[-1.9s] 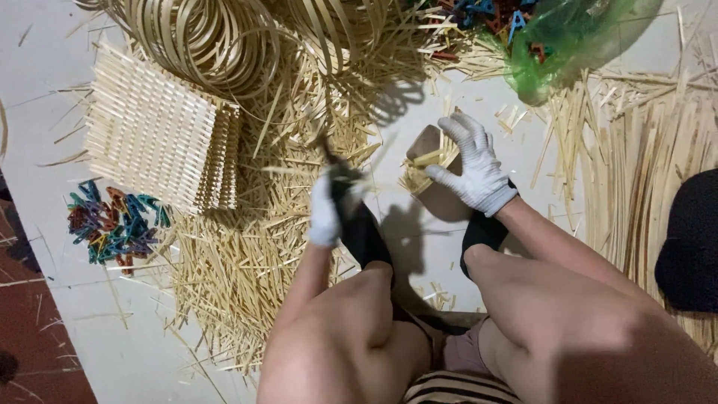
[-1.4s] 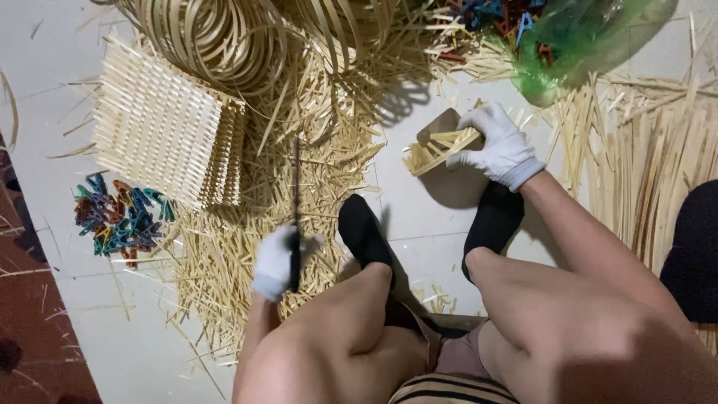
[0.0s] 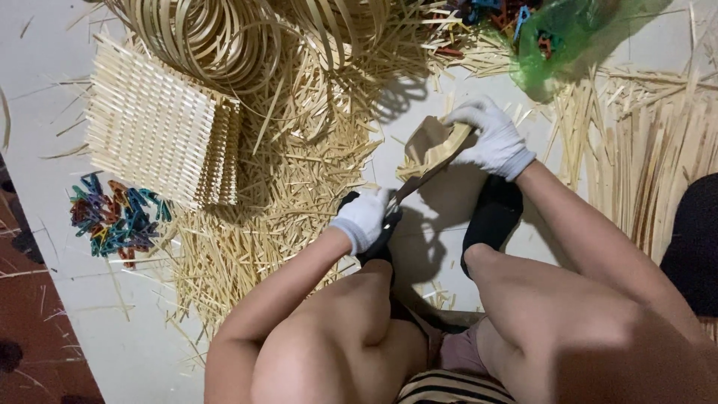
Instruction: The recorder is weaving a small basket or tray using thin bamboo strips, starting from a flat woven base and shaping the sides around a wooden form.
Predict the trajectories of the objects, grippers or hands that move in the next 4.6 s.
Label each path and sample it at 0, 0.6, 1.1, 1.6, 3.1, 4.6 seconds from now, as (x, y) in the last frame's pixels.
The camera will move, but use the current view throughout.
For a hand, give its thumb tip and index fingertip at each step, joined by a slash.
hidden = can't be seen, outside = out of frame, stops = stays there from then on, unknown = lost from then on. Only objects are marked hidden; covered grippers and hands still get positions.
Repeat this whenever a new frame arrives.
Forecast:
round wooden form with handle: (430, 141) (430, 137) (431, 138) (431, 132) (438, 132) (440, 128)
round woven bamboo tray: (440, 154) (447, 148) (447, 146) (447, 138) (452, 137) (456, 129)
right hand: (448, 164)/(448, 122) (449, 157)/(451, 116) (444, 164)/(452, 118) (448, 155)/(456, 100) (453, 160)/(466, 92) (456, 160)/(464, 94)

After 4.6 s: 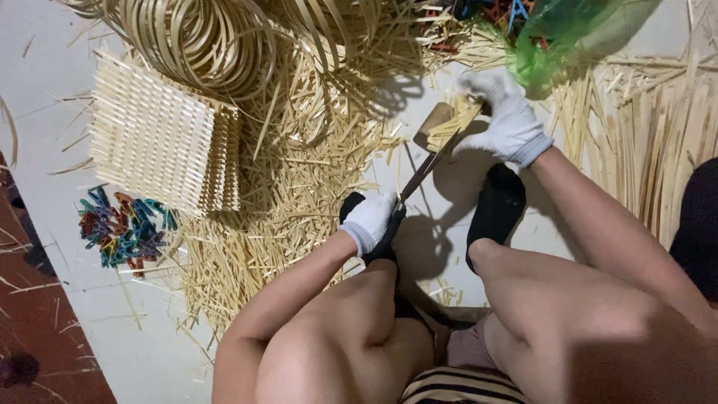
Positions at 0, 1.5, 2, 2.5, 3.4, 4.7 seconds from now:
black scissors: (408, 190) (413, 186) (401, 187) (395, 189) (301, 168) (299, 182)
round wooden form with handle: (438, 126) (434, 131) (444, 130) (447, 136) (482, 127) (426, 178)
round woven bamboo tray: (454, 126) (453, 141) (458, 143) (462, 145) (481, 130) hidden
left hand: (403, 210)/(393, 202) (403, 210)/(392, 200) (399, 208)/(385, 206) (396, 206)/(389, 212) (341, 199)/(344, 186) (405, 152)/(408, 159)
right hand: (455, 157)/(461, 90) (457, 154)/(459, 124) (459, 162)/(464, 122) (456, 164)/(467, 119) (516, 111)/(510, 103) (433, 148)/(432, 143)

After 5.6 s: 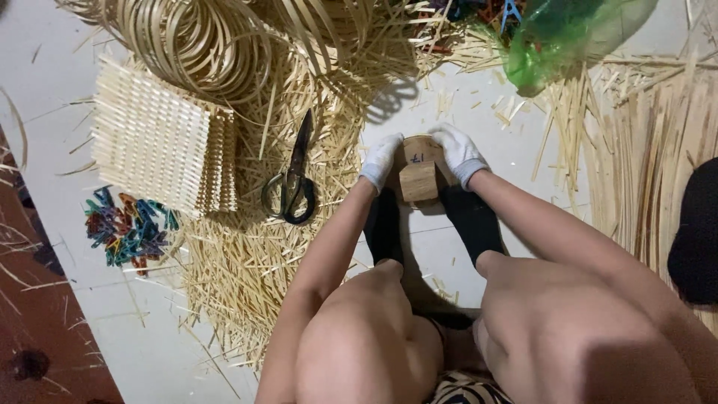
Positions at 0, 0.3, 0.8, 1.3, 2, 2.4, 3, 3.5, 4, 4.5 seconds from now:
round wooden form with handle: (418, 172) (423, 166) (417, 173) (285, 182) (289, 190) stops
round woven bamboo tray: (421, 168) (419, 172) (419, 172) (408, 175) (415, 161) (414, 175) (411, 168) (415, 169) (409, 179) (413, 169)
left hand: (399, 135)/(403, 142) (444, 192)/(428, 146) (424, 197)/(437, 173) (309, 174)/(296, 160) (392, 138)/(389, 138) (392, 149)/(390, 147) (384, 146)/(380, 141) (389, 145)/(387, 139) (392, 149)/(391, 147) (384, 147)/(383, 145)
right hand: (436, 134)/(429, 135) (434, 125)/(435, 123) (432, 136)/(432, 136) (427, 141)/(427, 138) (439, 135)/(446, 132) (417, 138)/(418, 138) (437, 151)/(449, 151) (424, 132)/(427, 131) (407, 140)/(409, 139) (430, 144)/(440, 145)

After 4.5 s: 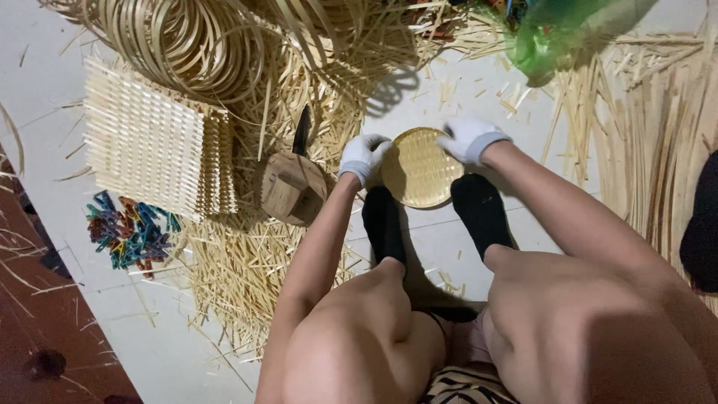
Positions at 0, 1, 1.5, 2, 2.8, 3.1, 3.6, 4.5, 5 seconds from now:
round woven bamboo tray: (421, 167) (428, 154) (427, 153) (438, 166) (430, 174) stops
long thin bamboo strip: hidden hidden hidden hidden (445, 131) (439, 139) (438, 135) (429, 137) (472, 158)
left hand: (391, 143)/(390, 140) (392, 145)/(389, 138) (389, 146)/(387, 140) (400, 146)/(397, 136) (395, 160)/(396, 148) (395, 167)/(396, 155) (397, 163)/(393, 153) (400, 148)/(398, 146) (405, 148)/(399, 148)
right hand: (438, 140)/(449, 140) (649, 157)/(653, 153) (650, 172)/(652, 167) (653, 61)/(648, 48) (443, 136)/(443, 130) (436, 143)/(438, 139) (440, 139)/(433, 134) (437, 140)/(438, 137) (477, 58)/(496, 31)

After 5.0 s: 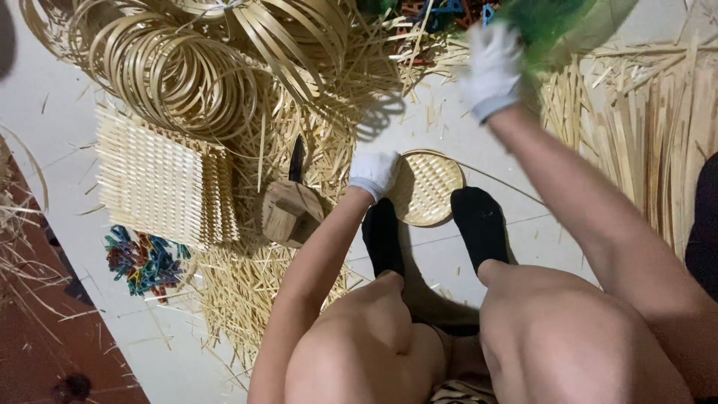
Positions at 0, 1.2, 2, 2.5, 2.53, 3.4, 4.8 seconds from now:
long thin bamboo strip: (466, 166) (465, 160) (440, 144) (407, 155) (407, 155) (411, 149) (418, 145)
teal plastic clothespin: hidden (470, 113) (443, 214) stops
left hand: (397, 161)/(392, 162) (394, 160)/(394, 158) (401, 156)/(392, 159) (405, 160)/(398, 159) (407, 162)/(399, 160) (393, 185)/(388, 184) (388, 184)/(400, 146)
right hand: (458, 69)/(474, 42) (467, 123)/(475, 112) (438, 162)/(443, 132) (412, 142)/(415, 142) (415, 142)/(417, 141) (433, 152)/(430, 144) (439, 151)/(439, 143)

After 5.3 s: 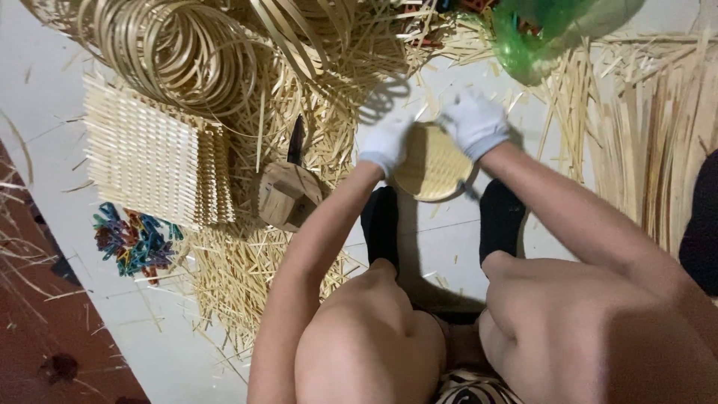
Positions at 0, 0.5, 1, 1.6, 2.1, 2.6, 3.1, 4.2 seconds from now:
round woven bamboo tray: (432, 162) (435, 170) (436, 168) (431, 172) (431, 172) (432, 172) (431, 174) (431, 179)
long thin bamboo strip: (426, 123) (428, 132) (432, 119) (424, 134) (429, 133) (420, 136) (421, 137) (418, 143)
teal plastic clothespin: (468, 190) hidden hidden (453, 140) (466, 145) hidden hidden (431, 143)
left hand: (403, 135)/(414, 126) (396, 169)/(403, 133) (417, 140)/(420, 122) (396, 157)/(393, 157) (396, 163)/(392, 157) (401, 162)/(396, 151) (403, 145)/(405, 138) (408, 150)/(404, 147)
right hand: (442, 123)/(443, 116) (451, 140)/(451, 132) (453, 137)/(447, 128) (436, 158)/(456, 128) (444, 143)/(457, 117) (432, 139)/(435, 129) (438, 135)/(437, 133) (435, 143)/(435, 128)

